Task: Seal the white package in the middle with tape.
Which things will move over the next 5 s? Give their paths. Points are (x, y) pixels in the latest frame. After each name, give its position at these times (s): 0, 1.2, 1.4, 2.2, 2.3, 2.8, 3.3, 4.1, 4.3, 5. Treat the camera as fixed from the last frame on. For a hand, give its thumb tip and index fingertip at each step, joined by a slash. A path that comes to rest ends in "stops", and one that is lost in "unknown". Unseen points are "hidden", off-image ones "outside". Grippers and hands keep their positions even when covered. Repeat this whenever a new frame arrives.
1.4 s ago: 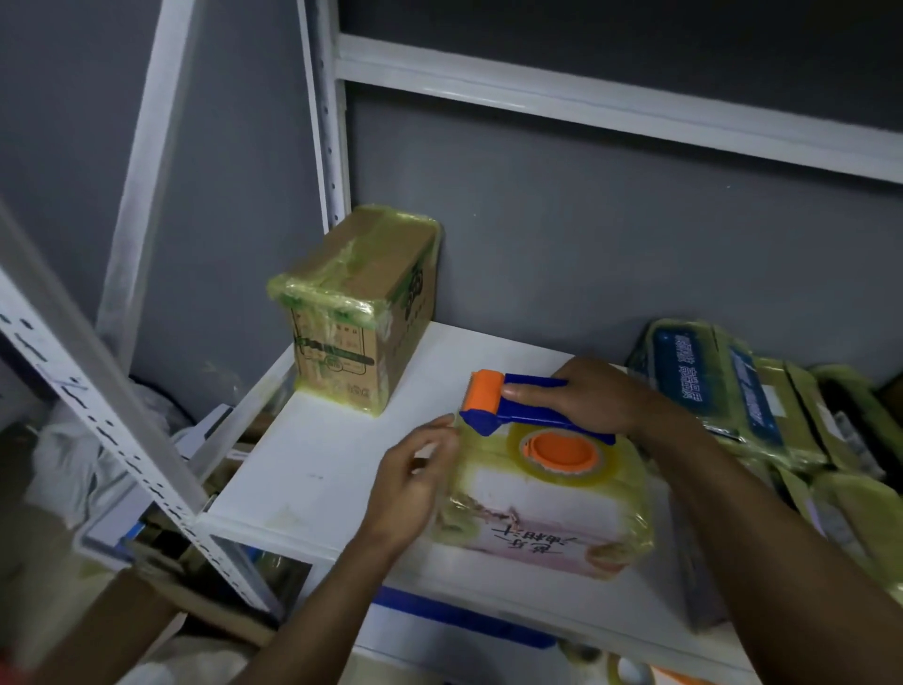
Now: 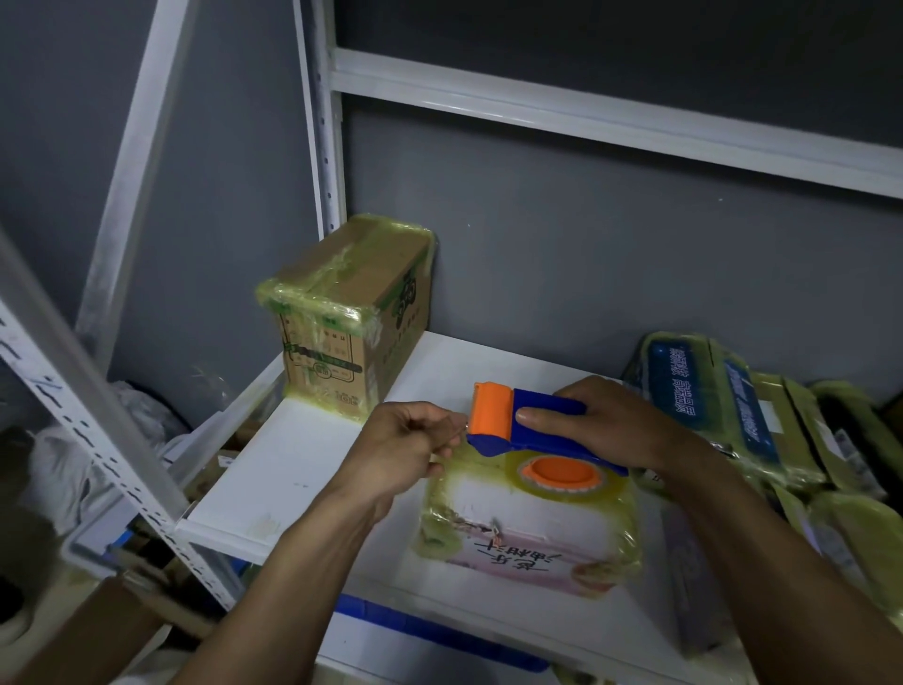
blue and orange tape dispenser: (543, 438) (525, 453) (519, 453) (512, 452) (510, 450) (516, 446) (523, 446) (501, 444) (500, 440) (534, 450)
white and pink taped package: (531, 523) (531, 523) (531, 523) (531, 523) (531, 523) (531, 521) (528, 523) (498, 519) stops
left hand: (458, 420)/(467, 428) (403, 440)/(390, 469) (410, 452)/(402, 479) (432, 453)/(441, 496) (437, 461)/(453, 478) (449, 476)/(455, 438) (474, 523)/(452, 443) (441, 495)/(434, 420) (456, 515)/(437, 423) (454, 518)/(435, 433)
right hand: (520, 408)/(559, 445) (465, 443)/(530, 423) (461, 434)/(531, 422) (473, 389)/(501, 410) (475, 379)/(515, 415) (521, 465)/(503, 411) (530, 442)/(514, 404) (498, 430)/(483, 404) (503, 429)/(498, 403) (532, 433)/(521, 409)

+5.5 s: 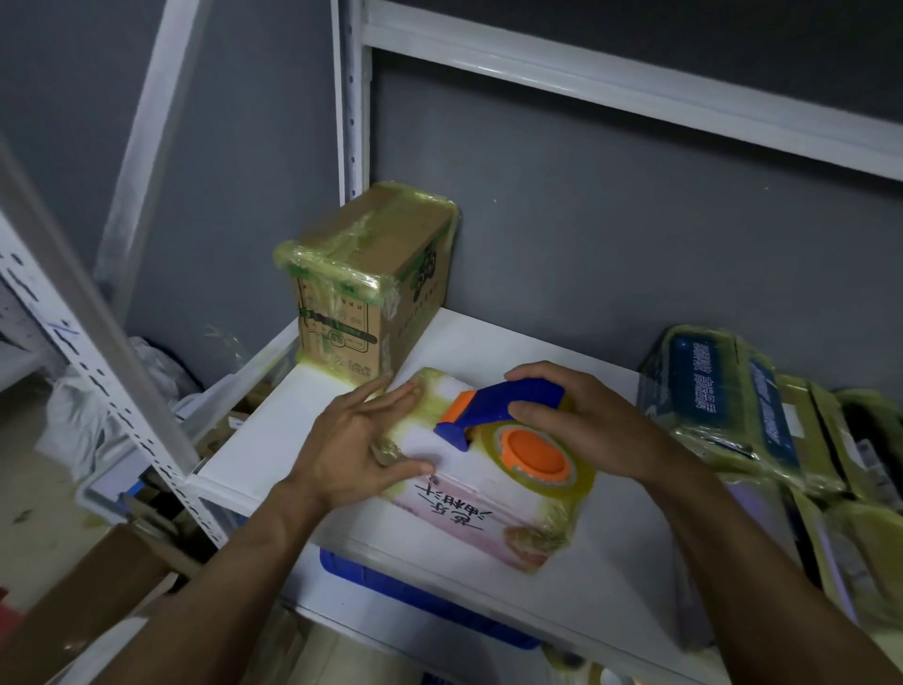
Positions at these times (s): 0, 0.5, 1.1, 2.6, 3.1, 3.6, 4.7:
blue and orange tape dispenser: (514, 421) (512, 424) (528, 427) (536, 436) (534, 442) (554, 449) (568, 437)
white and pink taped package: (477, 482) (469, 489) (475, 485) (471, 480) (468, 479) (470, 476) (481, 449)
left hand: (433, 464)/(421, 384) (430, 436)/(427, 411) (407, 439)/(428, 413) (432, 436)/(450, 413) (446, 457)/(464, 421) (450, 452)/(466, 425) (469, 416)/(500, 399)
right hand: (514, 403)/(504, 379) (508, 408)/(503, 380) (526, 413)/(515, 386) (527, 417)/(526, 391) (547, 419)/(548, 375) (560, 428)/(564, 402) (583, 416)/(577, 389)

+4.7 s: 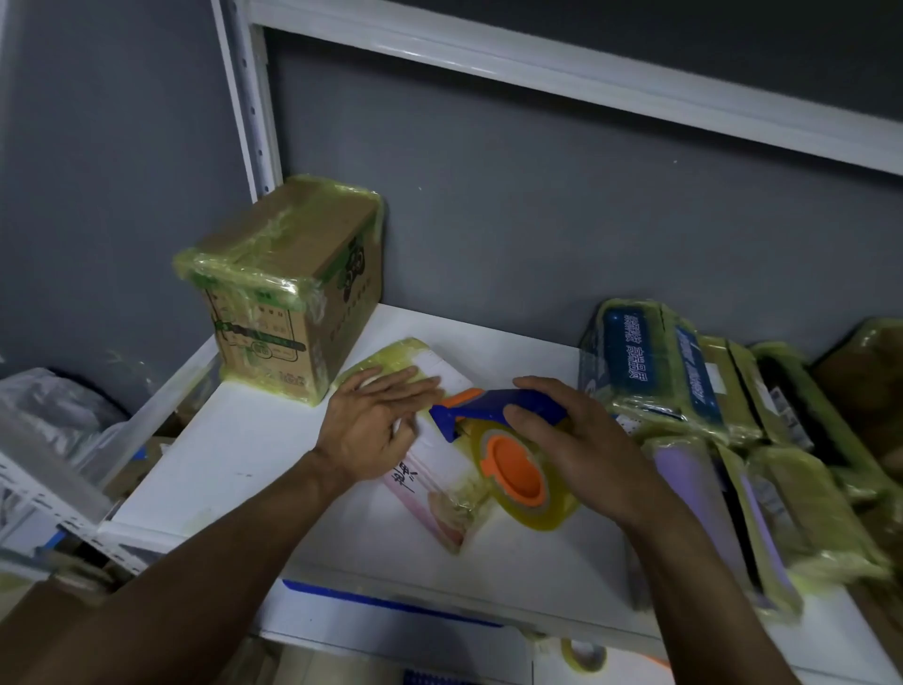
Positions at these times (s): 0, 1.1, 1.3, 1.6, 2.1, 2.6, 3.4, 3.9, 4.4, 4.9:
blue and orange tape dispenser: (504, 429) (507, 438) (510, 440) (531, 456) (532, 457) (537, 470) (537, 522) (538, 530) (558, 573) (531, 545)
white and pink taped package: (423, 449) (425, 427) (422, 426) (426, 423) (431, 411) (435, 405) (443, 404) stops
left hand: (409, 418)/(441, 395) (413, 409)/(448, 388) (413, 408)/(447, 389) (415, 404)/(449, 387) (437, 422)/(471, 390) (467, 471)/(466, 404) (457, 468)/(484, 419) (466, 448)/(480, 419) (481, 456)/(481, 420) (496, 456)/(481, 423)
right hand: (515, 407)/(511, 378) (507, 423)/(509, 394) (508, 428)/(514, 398) (534, 447)/(541, 407) (531, 450)/(540, 422) (538, 470)/(544, 435) (533, 553)/(548, 497) (543, 496)/(543, 551) (568, 545)/(582, 608) (531, 509)/(539, 569)

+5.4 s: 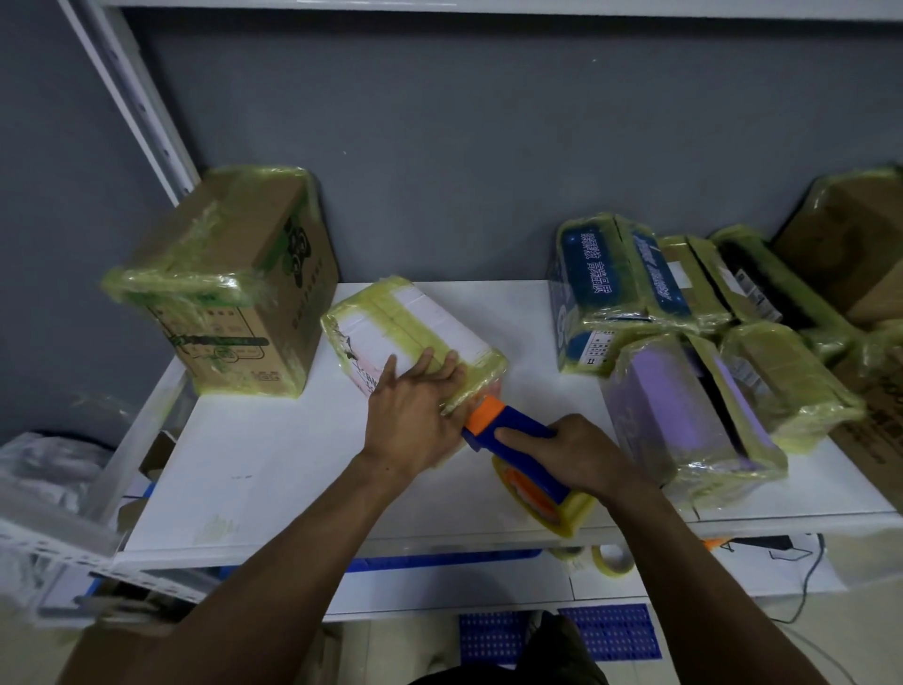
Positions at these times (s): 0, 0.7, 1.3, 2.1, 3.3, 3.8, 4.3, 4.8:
blue and orange tape dispenser: (522, 453) (520, 444) (561, 430) (576, 383) (510, 414) (505, 423) (489, 419) (459, 395)
white and pink taped package: (415, 356) (414, 354) (412, 354) (442, 350) (430, 341) stops
left hand: (472, 395)/(459, 365) (471, 403)/(460, 367) (477, 407)/(457, 362) (445, 407)/(440, 362) (429, 388)/(441, 398) (382, 392)/(392, 401) (357, 392)/(363, 399) (362, 393)/(364, 396)
right hand: (499, 424)/(530, 447) (497, 422)/(542, 441) (550, 409)/(578, 454) (575, 368)/(574, 397) (508, 423)/(526, 424) (493, 431)/(524, 428) (476, 409)/(521, 420) (416, 399)/(493, 374)

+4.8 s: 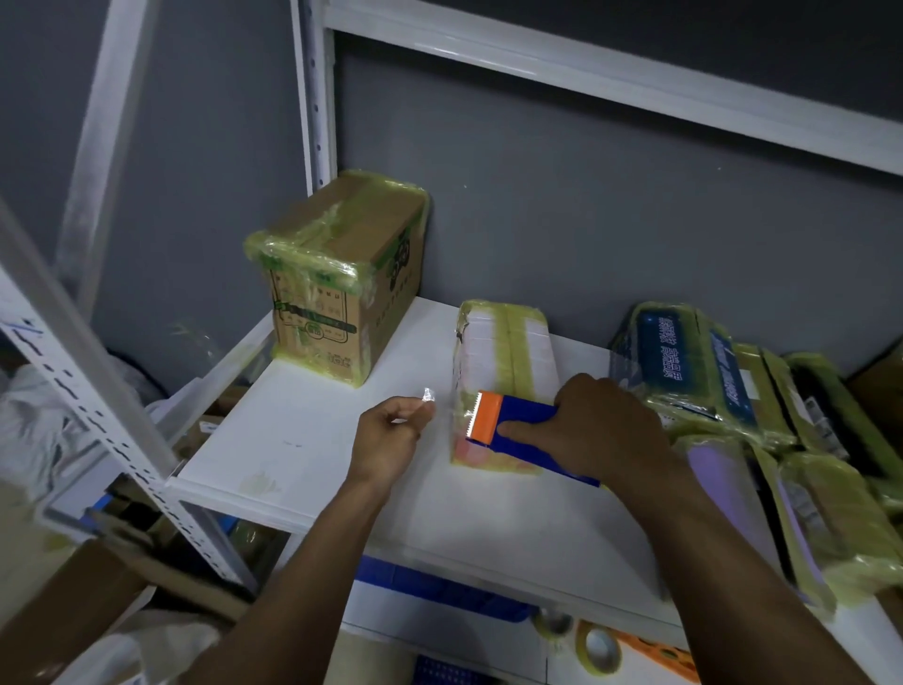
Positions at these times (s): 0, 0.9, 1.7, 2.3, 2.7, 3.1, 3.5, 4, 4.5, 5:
blue and orange tape dispenser: (531, 432) (535, 423) (556, 433) (569, 435) (590, 421) (591, 420) (577, 439) (569, 450) (583, 451) (579, 452)
left hand: (430, 402)/(430, 406) (456, 427)/(462, 402) (490, 429)/(487, 394) (493, 446)/(492, 406) (498, 439)/(495, 403) (512, 427)/(512, 409) (491, 435)/(500, 413) (489, 443)/(491, 424) (492, 439)/(500, 427) (496, 436)/(505, 418)
right hand: (492, 423)/(565, 423) (499, 418)/(566, 408) (528, 430)/(580, 429) (542, 432)/(587, 417) (561, 425)/(616, 405) (558, 423)/(612, 398) (547, 439)/(598, 424) (541, 446)/(588, 437) (554, 445)/(607, 434) (553, 444)/(597, 443)

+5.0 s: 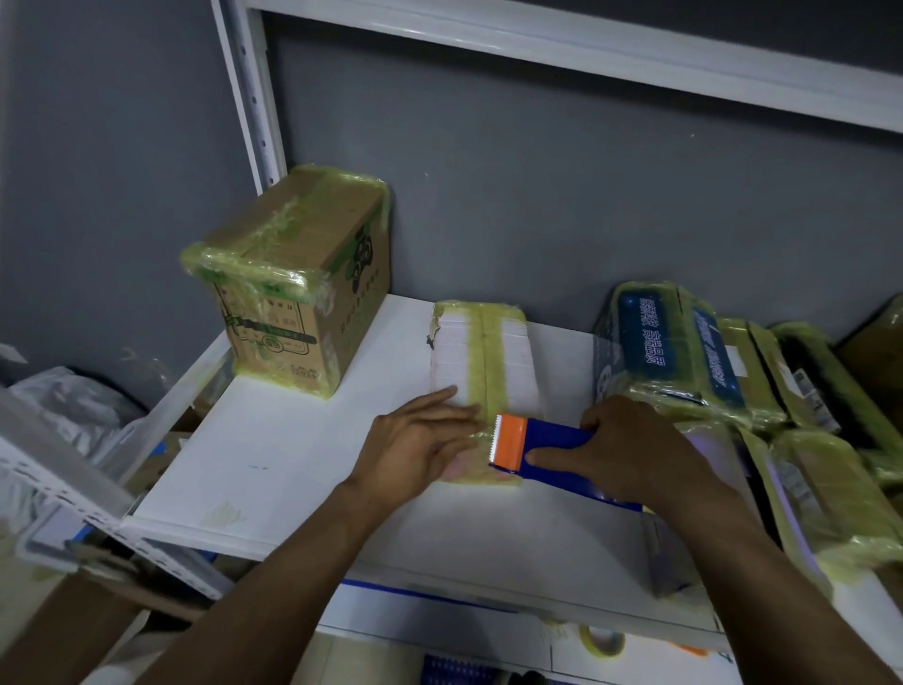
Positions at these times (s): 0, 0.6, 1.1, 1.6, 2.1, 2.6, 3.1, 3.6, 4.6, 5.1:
blue and orange tape dispenser: (557, 456) (566, 459) (559, 461) (574, 470) (574, 475) (560, 485) (602, 514) (575, 504) (531, 479) (557, 464)
white and pink taped package: (484, 384) (481, 389) (476, 383) (465, 387) (472, 389) (471, 392) (474, 394) (481, 394) (468, 387) (464, 380)
left hand: (469, 445)/(478, 425) (447, 464)/(477, 422) (471, 454)/(484, 426) (437, 432)/(455, 418) (470, 449)/(480, 432) (462, 463)/(477, 446) (464, 460)/(482, 445) (492, 464)/(479, 452) (491, 451)/(472, 400) (481, 439)/(462, 394)
right hand: (527, 452)/(577, 444) (535, 454)/(588, 450) (535, 458)/(573, 447) (548, 464)/(603, 466) (546, 468)/(603, 473) (532, 478)/(580, 479) (578, 507)/(624, 523) (549, 486)/(602, 508) (514, 473)/(557, 472) (556, 458)/(592, 493)

